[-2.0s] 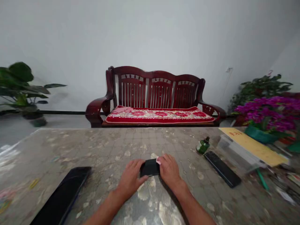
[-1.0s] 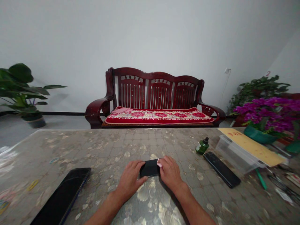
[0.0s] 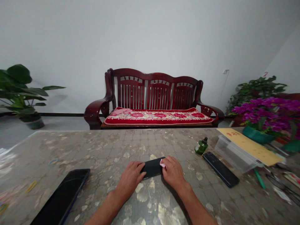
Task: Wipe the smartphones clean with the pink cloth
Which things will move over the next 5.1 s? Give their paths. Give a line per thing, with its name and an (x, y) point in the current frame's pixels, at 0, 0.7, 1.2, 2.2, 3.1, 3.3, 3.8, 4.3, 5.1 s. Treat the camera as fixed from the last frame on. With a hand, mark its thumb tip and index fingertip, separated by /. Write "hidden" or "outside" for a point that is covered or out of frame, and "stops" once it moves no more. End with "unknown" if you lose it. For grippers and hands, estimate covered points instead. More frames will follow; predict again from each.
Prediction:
blue-backed smartphone: (151, 168) (152, 169) (153, 168) (153, 165) (154, 163) (154, 163) (154, 163) (152, 166) (155, 170)
small pink cloth: (162, 163) (163, 164) (165, 161) (165, 157) (157, 161) (168, 155) (167, 155) (163, 159) (158, 164)
left hand: (144, 173)/(146, 165) (145, 180)/(148, 168) (145, 177)/(150, 167) (145, 169)/(146, 169) (147, 168)/(146, 169) (147, 168)/(146, 169) (146, 168)/(145, 169) (145, 171)/(147, 162) (148, 190)/(156, 176)
right hand: (166, 166)/(161, 167) (166, 165)/(162, 165) (167, 162)/(162, 161) (166, 158)/(162, 157) (158, 163)/(154, 161) (171, 157)/(165, 154) (168, 157)/(164, 154) (162, 159)/(160, 157) (156, 164)/(154, 164)

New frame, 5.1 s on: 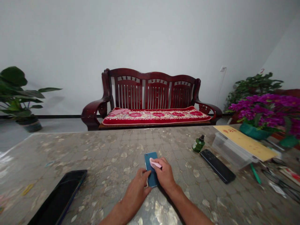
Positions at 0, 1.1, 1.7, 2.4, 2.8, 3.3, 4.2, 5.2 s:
small pink cloth: (155, 163) (152, 160) (151, 158) (147, 163) (148, 161) (149, 159) (151, 156) (147, 159)
right hand: (153, 163)/(151, 163) (154, 162)/(150, 163) (154, 160)/(149, 160) (150, 163)/(145, 165) (152, 161)/(146, 162) (154, 161)/(147, 160) (154, 158)/(147, 156) (148, 162)/(144, 160)

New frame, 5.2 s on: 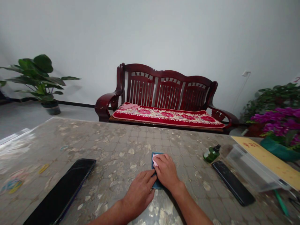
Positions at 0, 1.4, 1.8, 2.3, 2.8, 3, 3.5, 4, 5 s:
right hand: (156, 163)/(152, 160) (160, 166)/(156, 163) (160, 165)/(156, 163) (158, 167)/(153, 165) (157, 168)/(152, 167) (158, 164)/(154, 161) (157, 163)/(153, 161) (157, 165)/(153, 164) (160, 165)/(157, 164)

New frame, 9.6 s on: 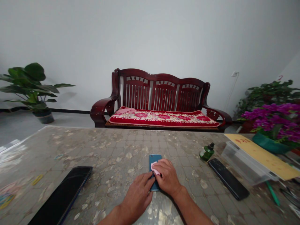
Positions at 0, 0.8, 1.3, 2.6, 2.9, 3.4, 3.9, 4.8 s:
left hand: (147, 192)/(157, 179) (148, 192)/(157, 181) (148, 191)/(157, 182) (148, 192)/(157, 182) (148, 191)/(157, 183) (148, 190)/(156, 185) (149, 189)/(155, 185) (150, 184)/(156, 180)

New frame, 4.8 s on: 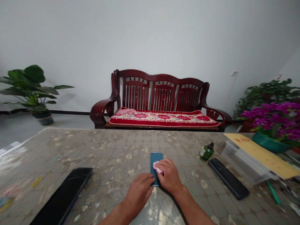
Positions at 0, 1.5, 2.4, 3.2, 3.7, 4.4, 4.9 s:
blue-backed smartphone: (157, 169) (157, 169) (157, 169) (156, 169) (152, 170) (149, 170) (149, 169)
small pink cloth: (157, 166) (158, 166) (159, 167) (159, 168) (158, 171) (164, 166) (161, 168)
left hand: (150, 185)/(156, 181) (149, 186)/(156, 182) (150, 184)/(154, 184) (151, 167)/(164, 161) (139, 173)/(150, 158) (142, 178)/(142, 164) (142, 177)/(141, 163)
right hand: (159, 170)/(153, 168) (159, 170)/(155, 167) (160, 170)/(156, 169) (161, 171)/(156, 170) (160, 173)/(156, 172) (164, 168)/(160, 167) (162, 171)/(159, 170)

